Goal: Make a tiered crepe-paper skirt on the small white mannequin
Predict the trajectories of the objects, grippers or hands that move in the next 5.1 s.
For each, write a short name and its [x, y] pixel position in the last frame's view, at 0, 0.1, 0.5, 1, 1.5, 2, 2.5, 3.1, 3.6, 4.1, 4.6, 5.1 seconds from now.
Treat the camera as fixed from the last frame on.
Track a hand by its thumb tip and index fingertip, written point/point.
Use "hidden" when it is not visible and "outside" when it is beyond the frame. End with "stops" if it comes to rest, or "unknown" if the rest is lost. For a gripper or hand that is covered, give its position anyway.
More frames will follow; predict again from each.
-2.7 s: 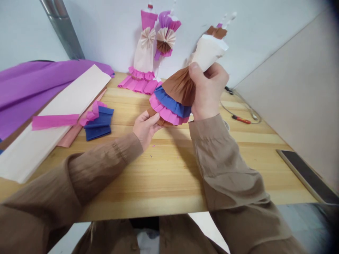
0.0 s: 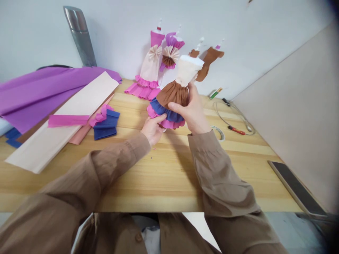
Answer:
small mannequin with white bodice and brown, blue and pink tiered skirt: [176, 93] [175, 94] [174, 93] [174, 92] [173, 94] [175, 97] [174, 97] [176, 98] [176, 97] [177, 98] [178, 100] [186, 99]
left hand: [169, 114]/[166, 109] [169, 114]/[167, 108] [168, 113]/[165, 108] [168, 110]/[165, 108] [168, 117]/[163, 114] [167, 122]/[163, 118] [170, 121]/[165, 118] [156, 111]/[158, 117] [167, 124]/[161, 122] [169, 128]/[162, 124] [157, 116]/[159, 122] [151, 120]/[162, 125]

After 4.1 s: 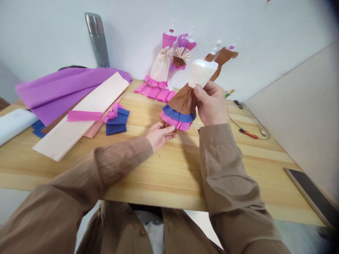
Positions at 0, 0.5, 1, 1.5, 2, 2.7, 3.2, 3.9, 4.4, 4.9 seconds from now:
small mannequin with white bodice and brown, blue and pink tiered skirt: [187, 97] [188, 99] [197, 98] [198, 100] [205, 98] [202, 100] [200, 103] [203, 101] stops
left hand: [178, 126]/[171, 123] [166, 115]/[168, 120] [159, 118]/[170, 124] [181, 129]/[181, 127] [180, 127]/[182, 125] [174, 115]/[181, 122] [176, 121]/[175, 122] [174, 125]/[182, 132] [178, 127]/[182, 131] [180, 126]/[180, 132]
right hand: [194, 89]/[191, 82] [198, 92]/[192, 83] [206, 87]/[209, 74] [215, 89]/[225, 66] [225, 88]/[227, 78] [219, 87]/[227, 74] [226, 89]/[227, 64] [222, 88]/[225, 73] stops

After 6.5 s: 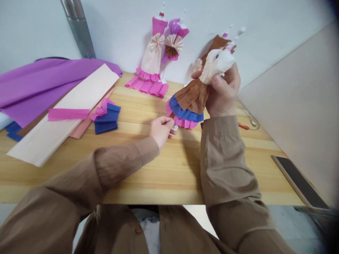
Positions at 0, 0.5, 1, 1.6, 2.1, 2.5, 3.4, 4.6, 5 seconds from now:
small mannequin with white bodice and brown, blue and pink tiered skirt: [195, 93] [195, 92] [195, 93] [197, 89] [194, 90] [193, 90] [194, 89] [164, 76] [160, 76]
left hand: [173, 121]/[174, 123] [162, 112]/[171, 119] [172, 115]/[172, 116] [162, 120]/[163, 115] [160, 122]/[164, 117] [161, 97]/[164, 89] [194, 84]/[192, 74] [177, 73]/[173, 44] [171, 80]/[157, 37]
right hand: [214, 79]/[219, 61] [211, 79]/[220, 57] [211, 78]/[216, 63] [210, 67]/[212, 66] [205, 66]/[207, 64] [201, 68]/[201, 66] [200, 66]/[193, 64] [167, 99]/[166, 83] [159, 103]/[159, 85]

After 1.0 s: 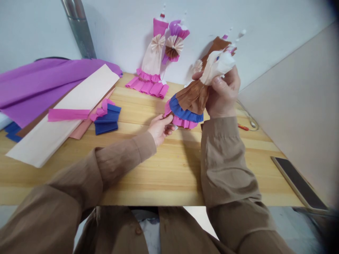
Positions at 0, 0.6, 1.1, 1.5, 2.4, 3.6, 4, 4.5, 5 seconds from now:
small mannequin with white bodice and brown, blue and pink tiered skirt: [196, 94] [197, 90] [194, 92] [194, 91] [195, 90] [164, 77] stops
left hand: [173, 116]/[172, 117] [162, 120]/[164, 116] [160, 123]/[164, 118] [162, 98]/[165, 90] [195, 85]/[193, 75] [178, 74]/[174, 45] [172, 81]/[158, 38] [169, 50]/[165, 33] [177, 67]/[171, 65]
right hand: [212, 80]/[217, 64] [211, 68]/[212, 67] [206, 67]/[208, 66] [202, 69]/[201, 67] [201, 68]/[194, 65] [167, 100]/[166, 84] [160, 103]/[159, 86] [172, 106]/[173, 85] [159, 116]/[163, 114]

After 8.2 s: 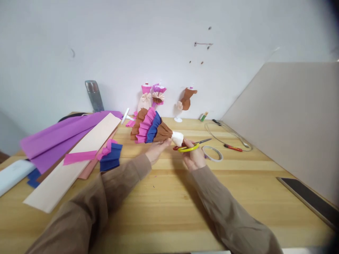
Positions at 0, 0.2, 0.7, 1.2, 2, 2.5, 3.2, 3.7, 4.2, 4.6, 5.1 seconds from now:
small mannequin with white bodice and brown, blue and pink tiered skirt: [162, 131] [158, 128] [155, 143] [153, 162] stops
scissors with yellow and red handles: [193, 145] [188, 146] [199, 138] [193, 144] [192, 148] [193, 149] [193, 149] [195, 148] [195, 151] stops
left hand: [172, 137]/[175, 136] [167, 132]/[170, 130] [157, 147]/[166, 151] [151, 170]/[164, 178] [155, 174]/[165, 175] [155, 173]/[165, 175] [156, 174]/[165, 175] [154, 174]/[169, 167] [157, 175]/[166, 173] stops
right hand: [183, 137]/[188, 143] [178, 141]/[182, 146] [192, 141]/[191, 138] [191, 158]/[171, 136] [187, 166]/[172, 137] [187, 166]/[176, 143] [186, 163]/[177, 144] [185, 162]/[181, 142] [185, 165]/[180, 144] [186, 163]/[180, 144] [187, 163]/[183, 146]

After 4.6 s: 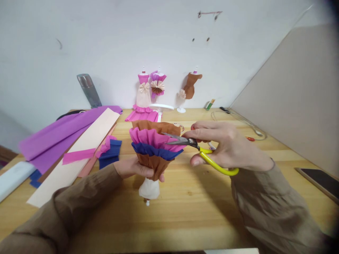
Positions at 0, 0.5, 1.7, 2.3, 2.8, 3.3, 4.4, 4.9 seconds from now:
small mannequin with white bodice and brown, blue and pink tiered skirt: [153, 162] [153, 162] [154, 152] [154, 155] [154, 155] [153, 153] [155, 149] hidden
scissors with yellow and red handles: [199, 147] [199, 147] [202, 140] [200, 142] [200, 142] [206, 138] [208, 141] [208, 141]
left hand: [154, 176]/[167, 167] [154, 176]/[167, 170] [160, 166]/[168, 160] [160, 170]/[164, 168] [161, 171]/[166, 165] [159, 168]/[167, 158] [164, 162]/[169, 144] unknown
right hand: [188, 162]/[180, 139] [189, 162]/[184, 142] [188, 153]/[186, 131] [186, 153]/[186, 135] [187, 155]/[188, 137] [192, 152]/[196, 139] [192, 152]/[191, 132] [192, 153]/[195, 135]

